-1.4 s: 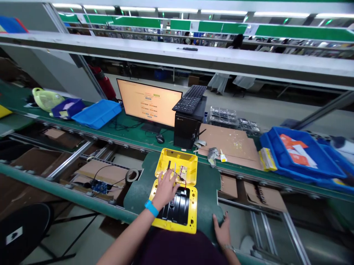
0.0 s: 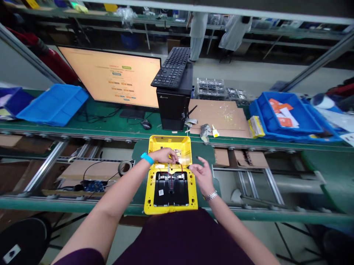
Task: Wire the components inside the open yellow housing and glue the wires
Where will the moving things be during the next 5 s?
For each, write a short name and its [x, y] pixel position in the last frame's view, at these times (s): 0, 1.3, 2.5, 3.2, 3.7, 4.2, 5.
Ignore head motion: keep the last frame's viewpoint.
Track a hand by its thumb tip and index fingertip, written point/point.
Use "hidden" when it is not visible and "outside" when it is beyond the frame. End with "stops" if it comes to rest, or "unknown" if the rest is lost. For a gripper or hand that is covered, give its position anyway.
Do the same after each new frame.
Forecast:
thin black antenna wire: [150, 158] [150, 158] [150, 158] [150, 158] [166, 154] [160, 158] [153, 157]
left hand: [174, 165]/[179, 163] [177, 164]/[180, 161] [172, 166]/[183, 163] [162, 173]/[161, 168] [161, 172]/[159, 166] [162, 173]/[156, 165] [159, 170]/[156, 166]

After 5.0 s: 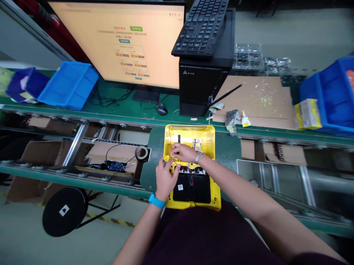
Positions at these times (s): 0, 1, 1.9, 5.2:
yellow glue tube with white nozzle: [245, 120] [245, 120] [245, 120] [208, 141]
thin black antenna wire: [171, 149] [172, 153] [183, 148] [186, 147]
left hand: [178, 165]/[175, 159] [178, 166]/[173, 159] [182, 172]/[172, 157] unknown
right hand: [173, 156]/[171, 158] [171, 157]/[170, 157] [185, 150]/[186, 144] [200, 141]/[202, 139]

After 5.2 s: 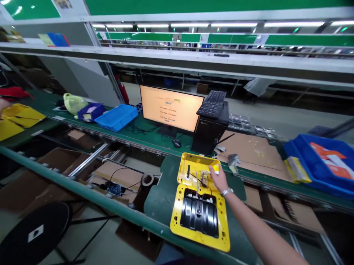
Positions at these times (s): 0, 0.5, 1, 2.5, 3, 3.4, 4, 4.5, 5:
yellow glue tube with white nozzle: [214, 169] [202, 163] [200, 164] [197, 163] [196, 164] [236, 186] [228, 203] stops
right hand: [208, 166]/[209, 167] [198, 162]/[203, 164] [196, 163]/[201, 164] [193, 163]/[198, 163] [194, 165]/[197, 164] [230, 181]/[226, 183] [223, 199]/[221, 200] stops

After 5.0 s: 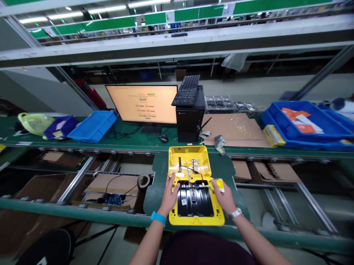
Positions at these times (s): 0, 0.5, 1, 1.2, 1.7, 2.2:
yellow glue tube with white nozzle: [217, 184] [215, 183] [200, 183] stops
right hand: [213, 182]/[212, 184] [209, 180]/[208, 180] [194, 181]/[195, 181] stops

